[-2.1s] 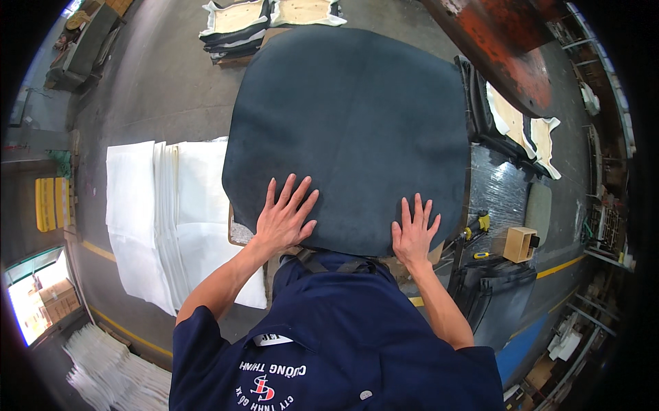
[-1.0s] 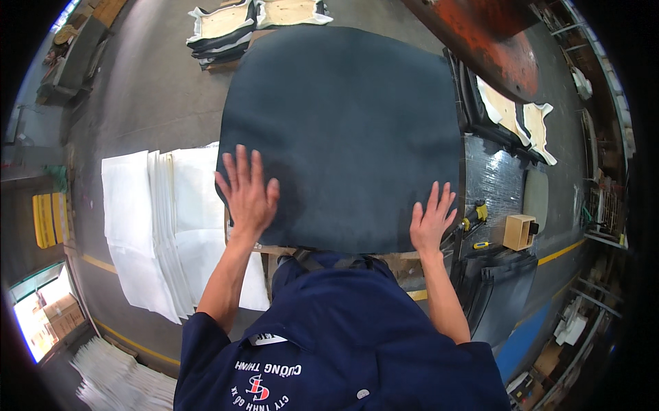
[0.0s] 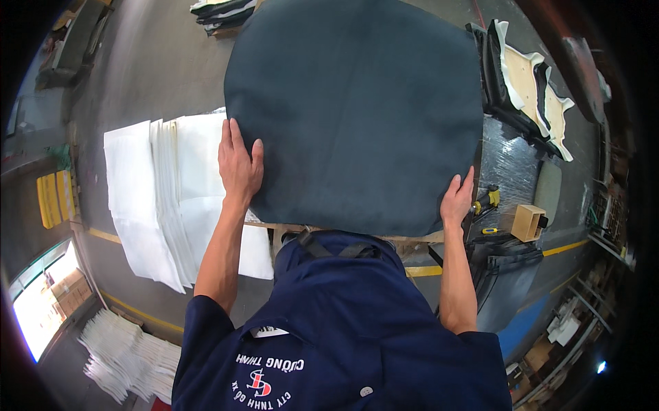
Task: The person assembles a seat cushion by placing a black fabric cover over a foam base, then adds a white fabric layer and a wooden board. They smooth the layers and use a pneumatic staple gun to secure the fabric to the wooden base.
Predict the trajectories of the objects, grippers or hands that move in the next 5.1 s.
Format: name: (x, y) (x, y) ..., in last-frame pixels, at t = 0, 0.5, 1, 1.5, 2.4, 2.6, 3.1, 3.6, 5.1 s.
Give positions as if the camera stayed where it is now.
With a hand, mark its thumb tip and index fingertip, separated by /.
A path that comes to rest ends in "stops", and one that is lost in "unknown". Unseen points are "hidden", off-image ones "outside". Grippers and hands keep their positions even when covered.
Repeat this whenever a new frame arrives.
black fabric seat cover: (353, 115) (357, 110) (355, 107) (355, 107) (352, 115) (349, 113) (352, 100) stops
wooden seat board with white foam padding: (210, 195) (210, 195) (210, 195) (210, 195) (210, 195) (210, 195) (210, 195) (210, 195) (253, 215)
left hand: (258, 142)/(232, 121) (252, 133)/(229, 109) (263, 111)/(237, 91) (259, 113)/(233, 89) (311, 195)/(315, 164) (312, 199)/(316, 166) (296, 244)/(287, 229) (315, 313)/(308, 309) (288, 292)/(284, 287)
right hand: (458, 176)/(472, 167) (460, 150)/(483, 136) (457, 113)/(474, 103) (471, 119)/(492, 108) (423, 189)/(441, 167) (424, 188)/(441, 166) (369, 232)/(353, 212) (298, 302)/(285, 302) (264, 215)/(266, 219)

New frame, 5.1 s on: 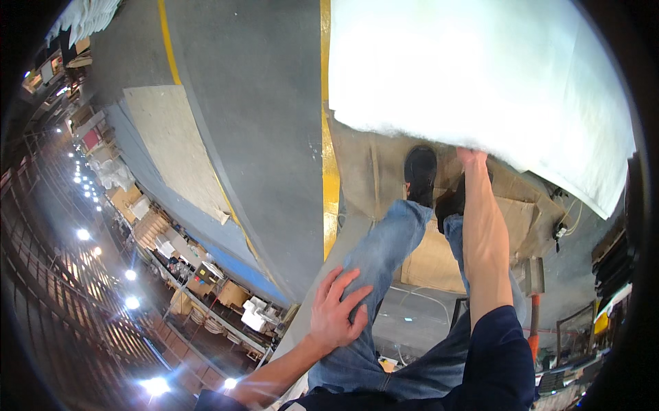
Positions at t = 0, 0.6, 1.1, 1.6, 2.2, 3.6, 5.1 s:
wooden seat board with white foam padding: (479, 77) (508, 15) hidden hidden hidden hidden hidden
left hand: (360, 306)/(369, 289) (369, 301)/(374, 288) (92, 304)/(102, 268) unknown
right hand: (486, 123)/(474, 114) (521, 89)/(504, 70) unknown

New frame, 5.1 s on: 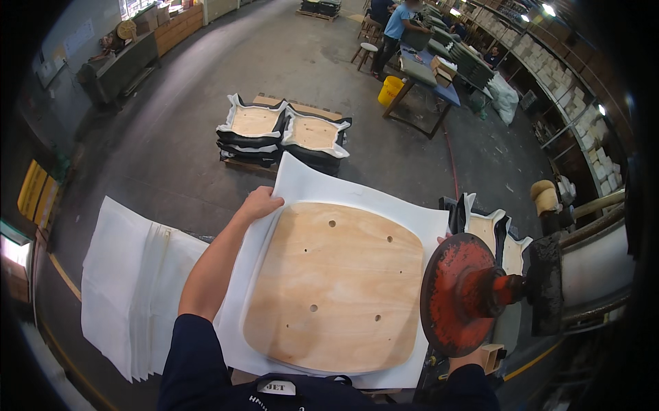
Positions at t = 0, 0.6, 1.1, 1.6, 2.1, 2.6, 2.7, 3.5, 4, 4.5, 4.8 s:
wooden seat board with white foam padding: (338, 283) (336, 280) (338, 281) (341, 281) (338, 281) (337, 281) (336, 280) (334, 297) (341, 287) (344, 291) (339, 298)
left hand: (282, 200)/(274, 199) (270, 186)/(275, 199) (283, 193)/(283, 194) (278, 182)/(285, 191) (288, 188)/(293, 184) (299, 192)/(301, 173) (296, 192)/(298, 174) (223, 328)/(217, 319) (226, 325)/(224, 322) (229, 326)/(228, 316) (217, 322)/(230, 305)
right hand: (456, 261)/(450, 255) (454, 247)/(448, 241) (452, 253)/(447, 247) (451, 248)/(446, 241) (451, 246)/(447, 240) (453, 241)/(450, 235) (455, 241)/(452, 234) (432, 357)/(432, 351) (419, 351)/(415, 353) (425, 348)/(420, 343) (441, 348)/(430, 338)

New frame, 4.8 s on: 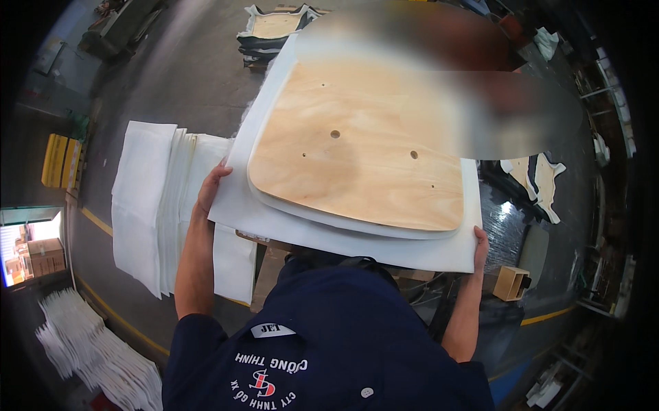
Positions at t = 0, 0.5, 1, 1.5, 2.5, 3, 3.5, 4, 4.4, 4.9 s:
left hand: (230, 168)/(246, 155) (240, 179)/(245, 169) (237, 198)/(234, 181) (230, 194)/(228, 187) (257, 134)/(248, 127) (279, 133)/(271, 129) (263, 118)/(259, 120) (273, 110)/(270, 113) (278, 114)/(274, 115) (246, 178)/(251, 179)
right hand: (474, 228)/(463, 216) (467, 239)/(457, 224) (451, 236)/(454, 222) (459, 240)/(462, 230) (467, 184)/(473, 178) (465, 168)/(470, 167) (468, 163)/(465, 165) (481, 169)/(478, 172) (472, 171)/(470, 178) (458, 236)/(455, 236)

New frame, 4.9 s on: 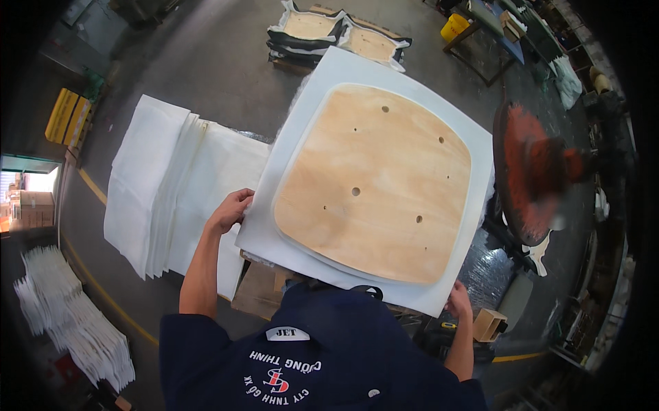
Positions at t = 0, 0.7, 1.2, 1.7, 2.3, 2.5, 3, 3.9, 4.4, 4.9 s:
left hand: (255, 194)/(259, 194) (250, 195)/(255, 191) (246, 222)/(249, 219) (257, 176)/(258, 174) (290, 153)/(281, 154) (291, 151)/(281, 155) (275, 163)/(262, 145) (246, 204)/(252, 213) (260, 217)/(257, 214) (251, 201)/(227, 177)
right hand: (448, 281)/(444, 280) (448, 265)/(447, 261) (447, 279)/(447, 274) (478, 237)/(480, 231) (479, 205)/(478, 218) (482, 209)/(480, 220) (479, 219)/(477, 219) (456, 278)/(447, 270) (449, 281)/(449, 271) (472, 269)/(481, 256)

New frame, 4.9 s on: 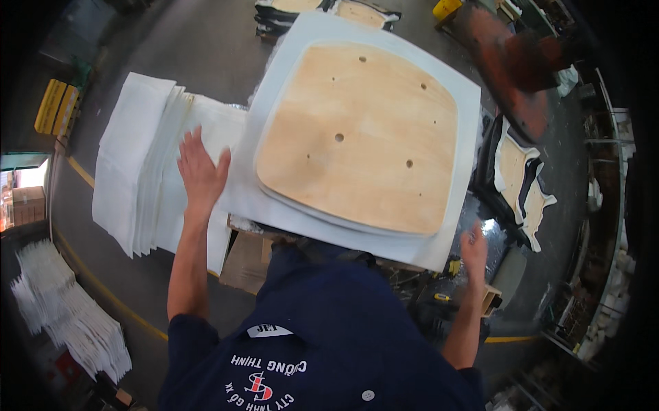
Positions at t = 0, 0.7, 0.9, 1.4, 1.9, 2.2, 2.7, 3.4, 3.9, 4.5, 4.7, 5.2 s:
left hand: (229, 151)/(205, 128) (297, 91)/(279, 72) (305, 91)/(290, 73) (310, 86)/(295, 69) (309, 84)/(296, 67) (310, 83)/(297, 66) (308, 83)/(295, 67) (309, 82)/(294, 66) (309, 84)/(296, 64) (307, 91)/(305, 71) (306, 94)/(306, 75) (309, 97)/(304, 78)
right hand: (465, 227)/(474, 214) (457, 153)/(467, 146) (455, 156)/(464, 149) (456, 150)/(463, 144) (453, 147)/(461, 141) (453, 148)/(461, 142) (447, 150)/(461, 153) (452, 147)/(462, 142) (450, 152)/(460, 145) (440, 155)/(451, 144) stops

